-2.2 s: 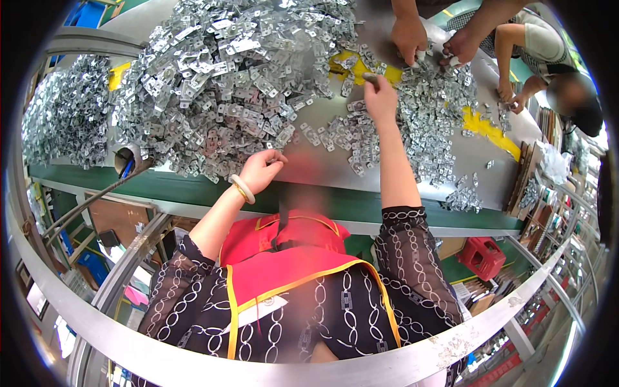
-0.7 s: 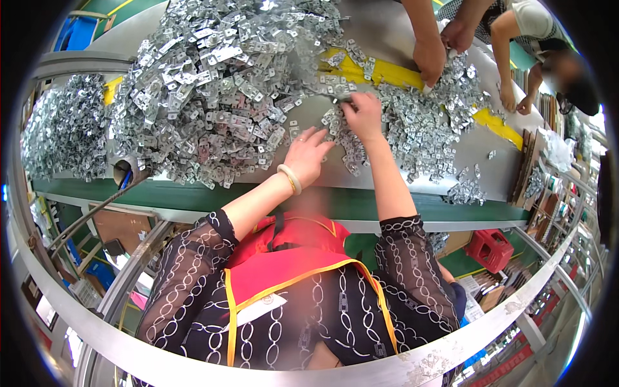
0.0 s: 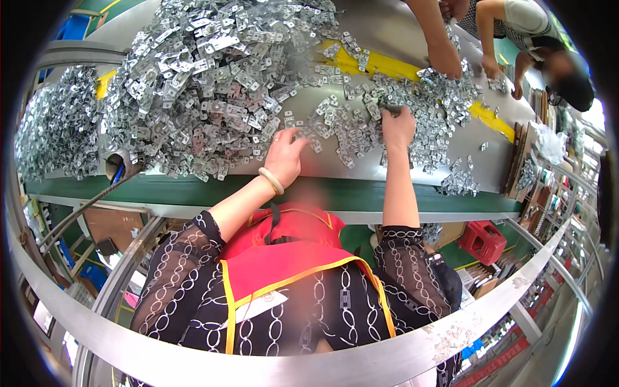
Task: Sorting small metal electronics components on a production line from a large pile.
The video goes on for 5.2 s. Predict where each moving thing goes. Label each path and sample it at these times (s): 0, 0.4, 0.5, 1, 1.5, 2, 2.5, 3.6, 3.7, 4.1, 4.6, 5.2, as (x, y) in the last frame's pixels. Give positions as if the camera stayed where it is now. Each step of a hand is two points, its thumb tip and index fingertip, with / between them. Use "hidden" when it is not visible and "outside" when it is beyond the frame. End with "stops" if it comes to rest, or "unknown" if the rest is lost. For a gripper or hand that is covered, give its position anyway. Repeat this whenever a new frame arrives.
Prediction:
handful of small metal brackets: hidden hidden hidden hidden hidden (260, 210) (248, 221) (275, 232) (274, 223) (266, 207) (257, 188) (261, 176)
left hand: (294, 150)/(307, 141) (292, 159)/(309, 138) (294, 160)/(311, 138) (325, 153)/(344, 135) (310, 158)/(325, 145) (266, 194)/(272, 182) (248, 210)/(250, 199) (274, 219)/(277, 211) (274, 210)/(278, 203) (261, 197)/(264, 189) (264, 188)/(266, 182) (266, 152)/(259, 153)
right hand: (387, 111)/(394, 111) (349, 152)/(364, 137) (337, 162)/(349, 146) (360, 152)/(363, 138) (347, 156)/(344, 146) (351, 155)/(352, 147) (310, 140)/(314, 127) (321, 159)/(326, 148) (304, 148)/(311, 135) (299, 152)/(296, 149) (283, 179)/(281, 176) (282, 135)/(286, 129)

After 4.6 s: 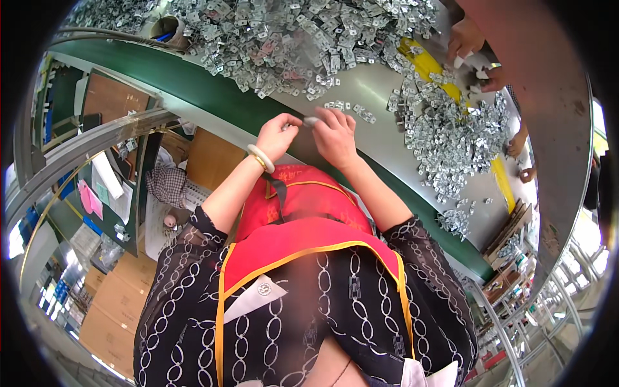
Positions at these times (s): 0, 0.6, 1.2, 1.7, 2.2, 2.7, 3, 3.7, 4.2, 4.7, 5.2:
handful of small metal brackets: (287, 126) (297, 117) (307, 109) (296, 105) (304, 97) (300, 103) (298, 106) (293, 116) (288, 116) (276, 114) (264, 111)
left hand: (296, 129)/(298, 125) (313, 99)/(304, 97) (313, 110)/(309, 107) (308, 103)/(299, 95) (312, 97)/(306, 94) (312, 106)/(313, 108) (330, 112)/(331, 113) (302, 113)/(304, 105) (293, 116)/(292, 99) (318, 129)/(320, 100) (274, 107)/(265, 97)
right hand: (319, 129)/(319, 124) (337, 92)/(345, 88) (343, 97)/(349, 88) (329, 119)/(332, 111) (341, 99)/(345, 92) (363, 116)/(372, 109) (379, 119)/(388, 116) (335, 130)/(341, 119) (322, 107)/(325, 97) (346, 114)/(353, 104) (341, 99)/(341, 91)

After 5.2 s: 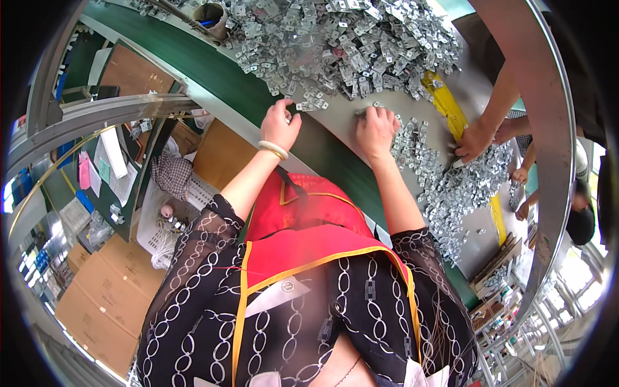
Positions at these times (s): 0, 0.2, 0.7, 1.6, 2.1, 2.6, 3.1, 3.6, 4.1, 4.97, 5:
handful of small metal brackets: (288, 118) (292, 110) (297, 129) (290, 155) (287, 162) (294, 164) (293, 159) (296, 165) stops
left hand: (299, 116)/(291, 104) (303, 110)/(295, 105) (313, 131)/(311, 130) (292, 134)/(301, 133) (294, 139)/(303, 143) (305, 145)/(312, 151) (305, 142)/(310, 146) (311, 150)/(314, 157) (311, 153)/(314, 160) stops
right hand: (363, 119)/(365, 112) (337, 114)/(340, 106) (357, 135)/(366, 125) (368, 112)/(377, 107) (370, 109)/(376, 111) (399, 139)/(401, 141) (386, 120)/(390, 121) (348, 164)/(354, 152) (400, 151)/(407, 141) (397, 151)/(401, 141) (398, 156)/(403, 144)

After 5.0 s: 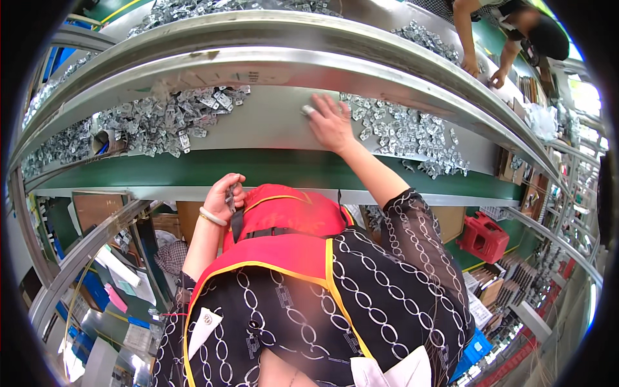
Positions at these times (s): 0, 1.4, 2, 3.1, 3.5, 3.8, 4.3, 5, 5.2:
handful of small metal brackets: (230, 198) (217, 186) hidden hidden hidden (438, 118) hidden hidden hidden
small heap of metal clips: (444, 163) (444, 163) (444, 163) (435, 157) (440, 150) (450, 133) hidden hidden hidden
left hand: (236, 176)/(242, 180) (225, 165)/(229, 169) (346, 168)/(349, 162) (428, 158)/(423, 166) (445, 136)/(444, 150) (456, 116)/(442, 114) (395, 154)/(394, 117) (376, 137)/(374, 124) (317, 140)/(312, 129)
right hand: (315, 118)/(311, 106) (431, 179)/(440, 185) (449, 187)/(444, 187) (446, 162)/(445, 167) (452, 129)/(446, 131) (459, 145)/(457, 147) (426, 155)/(436, 148) (434, 122)/(440, 119) (409, 108)/(414, 100)

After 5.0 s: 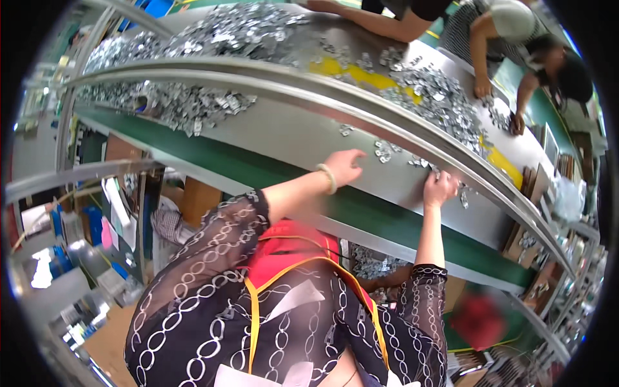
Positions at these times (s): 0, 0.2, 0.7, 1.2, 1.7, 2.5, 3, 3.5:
left hand: (357, 169)/(361, 157) (299, 158)/(300, 148) (242, 127)/(243, 119) (249, 126)/(255, 124) (238, 130)/(245, 130) (217, 127)/(230, 133) (218, 128)/(234, 135) (209, 138)/(216, 146)
right hand: (432, 171)/(440, 168) (399, 146)/(405, 138) (295, 108)/(298, 91) (302, 98)/(308, 92) (294, 96)/(299, 96) (288, 122)/(288, 116) (313, 91)/(319, 83) (315, 108)/(317, 104)

